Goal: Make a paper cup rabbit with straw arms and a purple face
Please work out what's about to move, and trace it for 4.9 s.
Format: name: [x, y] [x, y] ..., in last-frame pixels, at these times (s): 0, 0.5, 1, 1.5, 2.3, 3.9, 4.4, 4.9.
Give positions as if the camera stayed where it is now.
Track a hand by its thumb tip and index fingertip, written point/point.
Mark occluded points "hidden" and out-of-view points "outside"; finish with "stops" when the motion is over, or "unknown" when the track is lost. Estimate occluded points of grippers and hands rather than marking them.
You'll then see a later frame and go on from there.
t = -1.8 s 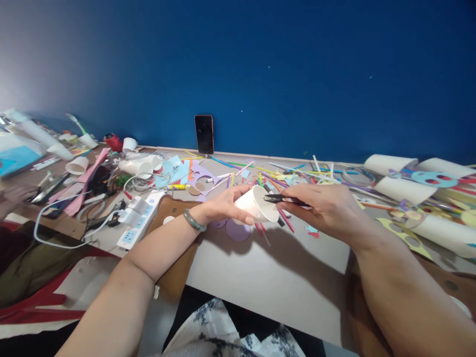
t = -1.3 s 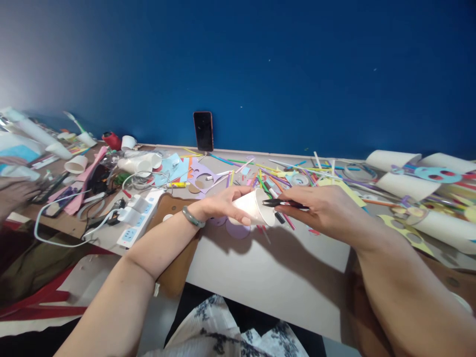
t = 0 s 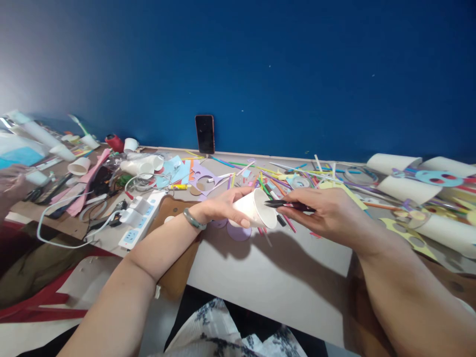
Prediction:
white paper cup: [254, 208] [260, 205] [264, 214] [263, 214] [266, 215] [252, 219] [247, 231] [246, 233]
black thread snips: [289, 205] [296, 200] [294, 198] [287, 197] [282, 195] hidden [293, 232] [285, 234]
left hand: [251, 228]/[266, 203] [265, 230]/[266, 196] [275, 241]/[270, 199] [277, 241]/[270, 199] [272, 236]/[271, 202] [243, 220]/[265, 216] [241, 225]/[260, 232] [242, 226]/[263, 235]
right hand: [280, 208]/[289, 210] [273, 201]/[284, 202] [272, 198]/[281, 203] [274, 200]/[279, 206] [277, 201]/[278, 205] unknown

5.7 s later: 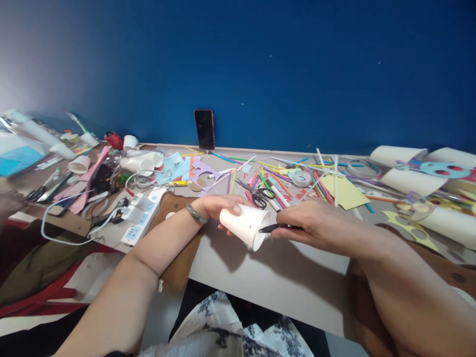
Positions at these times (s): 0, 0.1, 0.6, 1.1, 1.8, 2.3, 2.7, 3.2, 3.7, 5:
white paper cup: [244, 225] [243, 223] [246, 183] [223, 162] [226, 163] [236, 170] [267, 200] stops
black thread snips: [279, 228] [278, 225] [323, 216] [305, 225] [293, 231] stops
bunch of pink straws: hidden hidden [255, 213] [255, 213] [244, 211] [282, 166] [344, 147] [333, 168] [292, 190] [296, 210]
left hand: [240, 215]/[255, 225] [239, 212]/[252, 224] [234, 190]/[256, 181] [224, 163]/[219, 158] [233, 167]/[224, 156] [244, 178]/[236, 162] [263, 221]/[269, 188] [270, 224]/[264, 187] [274, 226]/[264, 189] [275, 221]/[274, 188]
right hand: [272, 230]/[288, 235] [272, 228]/[286, 234] [319, 224]/[308, 225] unknown

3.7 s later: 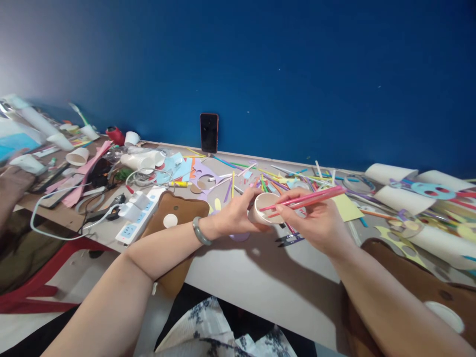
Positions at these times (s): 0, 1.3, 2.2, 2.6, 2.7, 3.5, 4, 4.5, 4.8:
white paper cup: [266, 208] [269, 207] [268, 203] [265, 196] [267, 196] [271, 211] [268, 207] [272, 210] [274, 211]
bunch of pink straws: [306, 200] [315, 221] [325, 223] [353, 218] [355, 222] hidden hidden hidden hidden
left hand: [273, 234]/[266, 196] [276, 229]/[276, 196] [267, 220]/[266, 191] [259, 205]/[261, 183] [261, 208]/[262, 184] [271, 229]/[273, 200] [271, 224]/[271, 196] [271, 225]/[276, 201] [271, 227]/[275, 204]
right hand: [276, 204]/[278, 205] [279, 204]/[282, 213] [315, 244]/[275, 209] [325, 207]/[310, 185] [320, 202]/[308, 179] [283, 210]/[290, 223] [279, 205]/[287, 219] [282, 206]/[278, 216] [281, 207]/[283, 224]

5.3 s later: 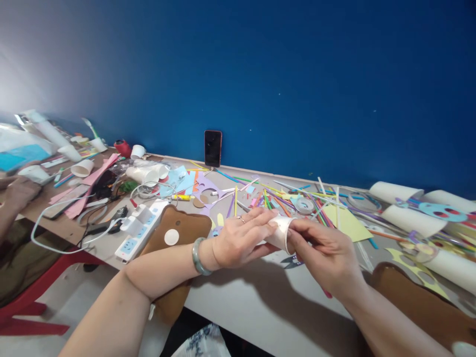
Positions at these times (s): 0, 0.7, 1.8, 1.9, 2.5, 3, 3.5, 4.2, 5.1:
white paper cup: [280, 233] [243, 189] [262, 219] [266, 226] [270, 226] [269, 214] [268, 210] [265, 210] [279, 234]
black thread snips: [292, 261] [292, 261] [309, 207] [307, 216] [292, 227] [292, 224] [284, 227] [284, 222] [291, 251]
bunch of pink straws: [326, 291] [279, 254] [274, 268] stops
left hand: [278, 249]/[281, 228] [242, 186]/[243, 178] [273, 247]/[271, 211] [272, 255]/[276, 226] [269, 229]/[275, 196] [270, 216]/[273, 207] [268, 213]/[259, 211] [266, 209]/[259, 212] [268, 245]/[260, 248]
right hand: [285, 228]/[285, 244] [265, 230]/[266, 234] [301, 213]/[312, 214] [305, 218]/[303, 218] [288, 230]/[287, 230] [288, 225]/[287, 226] [280, 227]/[284, 228] [280, 222]/[284, 225] [292, 253]/[310, 262]

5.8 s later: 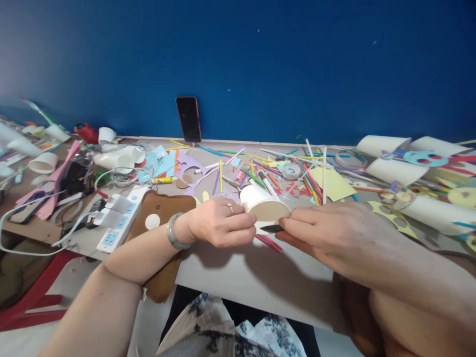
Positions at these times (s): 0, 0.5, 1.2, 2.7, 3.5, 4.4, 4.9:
white paper cup: [264, 207] [258, 226] [244, 238] [241, 212] [240, 213] [244, 205] [243, 200]
black thread snips: [277, 228] [274, 222] [269, 214] [263, 200] [264, 199] [276, 182] [266, 193]
left hand: [249, 228]/[242, 235] [257, 239]/[254, 241] [252, 228]/[246, 224] [241, 196]/[238, 199] [243, 197]/[237, 199] [242, 187]/[237, 192] [245, 182]/[239, 189]

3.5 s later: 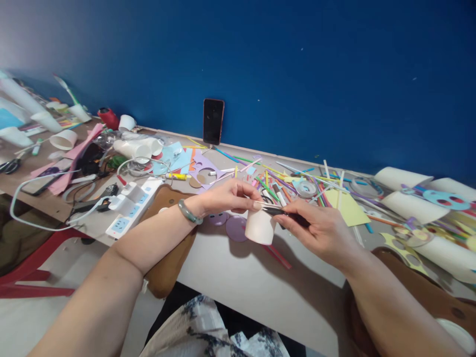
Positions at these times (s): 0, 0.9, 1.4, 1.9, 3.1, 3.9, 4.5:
white paper cup: [261, 223] [267, 216] [264, 210] [261, 224] [259, 233] [266, 226] [267, 222]
black thread snips: [285, 213] [302, 199] [287, 208] [288, 218] [289, 227] [292, 217] [290, 214]
left hand: [268, 208]/[258, 209] [269, 198]/[258, 202] [271, 194]/[260, 198] [269, 209]/[260, 209] [266, 219]/[263, 218] [273, 205]/[262, 207] [272, 200]/[258, 201]
right hand: [277, 217]/[280, 219] [304, 189]/[300, 202] [279, 210]/[283, 210] [283, 222]/[288, 224] [282, 226]/[294, 237] [282, 221]/[289, 222] [282, 215]/[285, 218]

